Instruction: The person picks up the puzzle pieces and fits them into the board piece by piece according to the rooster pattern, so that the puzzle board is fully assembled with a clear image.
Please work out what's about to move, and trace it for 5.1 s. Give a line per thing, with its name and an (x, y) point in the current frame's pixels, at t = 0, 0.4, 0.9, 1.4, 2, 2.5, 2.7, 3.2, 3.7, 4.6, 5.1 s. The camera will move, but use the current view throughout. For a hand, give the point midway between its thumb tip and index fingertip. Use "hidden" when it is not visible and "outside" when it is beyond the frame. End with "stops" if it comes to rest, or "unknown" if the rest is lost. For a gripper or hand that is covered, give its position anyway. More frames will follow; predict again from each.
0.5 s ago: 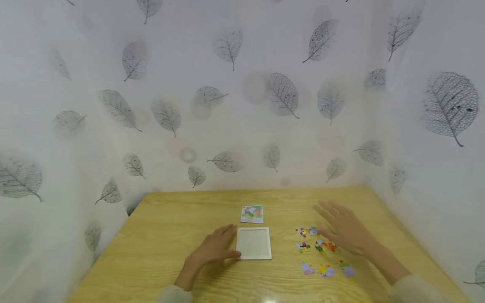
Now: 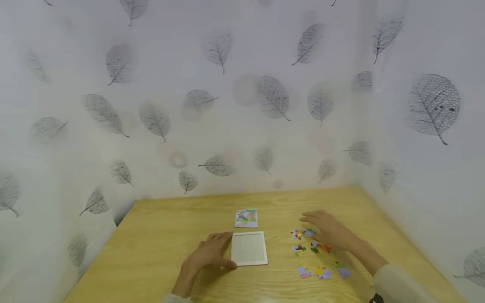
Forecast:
puzzle piece with rooster head: (297, 234) (297, 234) (296, 234) (297, 235) (285, 234) (259, 241) (253, 241) (242, 242) (237, 241) stops
right hand: (305, 228) (298, 233) (297, 233) (296, 234) (286, 234) (262, 242) (256, 242) (244, 243) (241, 242) (262, 233) (292, 225)

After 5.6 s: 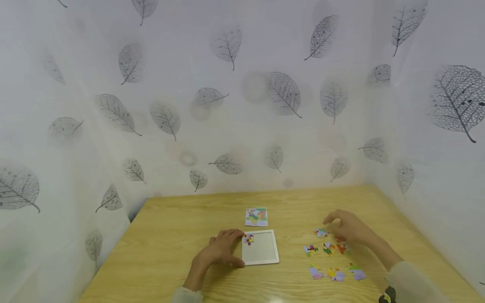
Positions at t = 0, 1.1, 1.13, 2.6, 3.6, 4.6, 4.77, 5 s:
lavender and teal puzzle piece: (321, 233) (321, 234) (321, 234) (280, 233) (257, 236) stops
right hand: (326, 228) (321, 235) (321, 235) (280, 234) (259, 239) (259, 238) (259, 238) (261, 235)

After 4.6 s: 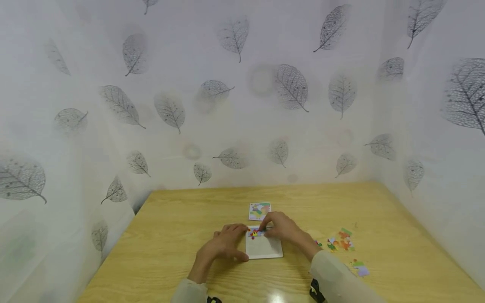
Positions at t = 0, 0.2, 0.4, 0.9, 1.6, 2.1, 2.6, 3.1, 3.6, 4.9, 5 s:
green and red corner puzzle piece: (345, 234) (345, 234) (345, 234) hidden hidden (345, 234) (343, 232) (339, 232) (316, 227) (275, 232) (273, 233)
right hand: (263, 234) (263, 234) (266, 230) (295, 220) (334, 223) (344, 232) (345, 232) (339, 232) (317, 225) (277, 231) (276, 233)

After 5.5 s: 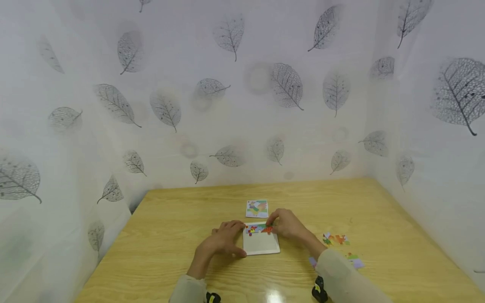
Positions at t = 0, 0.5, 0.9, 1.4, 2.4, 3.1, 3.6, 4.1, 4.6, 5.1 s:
purple, green and yellow puzzle piece: (310, 240) (310, 240) (310, 240) (310, 240) (311, 240) (299, 238) (275, 235) (262, 236) (253, 236) (251, 237)
right hand: (270, 230) (271, 230) (277, 228) (297, 230) (312, 240) (299, 237) (277, 235) (261, 236) (253, 238) (251, 239)

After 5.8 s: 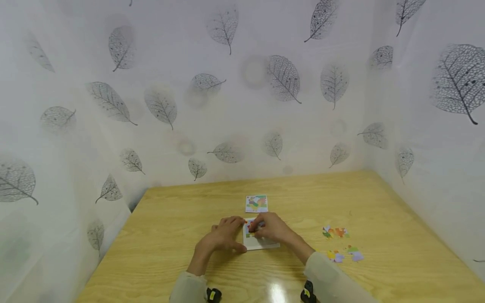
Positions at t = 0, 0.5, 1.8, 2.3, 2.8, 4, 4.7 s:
puzzle piece with dark green wing: hidden hidden (323, 232) (323, 233) (312, 230) (266, 231) (260, 233)
right hand: (253, 235) (275, 226) (325, 234) (323, 234) (313, 230) (267, 230) (261, 234)

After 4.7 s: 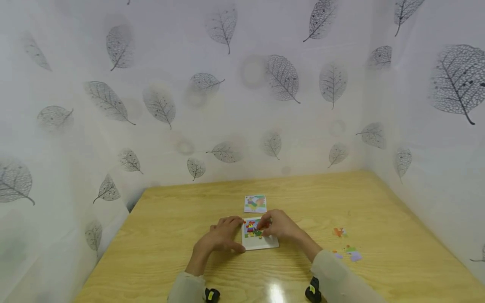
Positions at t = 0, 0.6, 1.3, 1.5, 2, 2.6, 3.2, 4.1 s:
puzzle piece with orange tail feathers: (340, 232) (340, 232) (340, 232) (340, 232) (340, 232) (340, 232) (340, 233) (328, 232)
right hand: (260, 234) (259, 234) (271, 226) (285, 223) (319, 222) (336, 230) (340, 233) (328, 233)

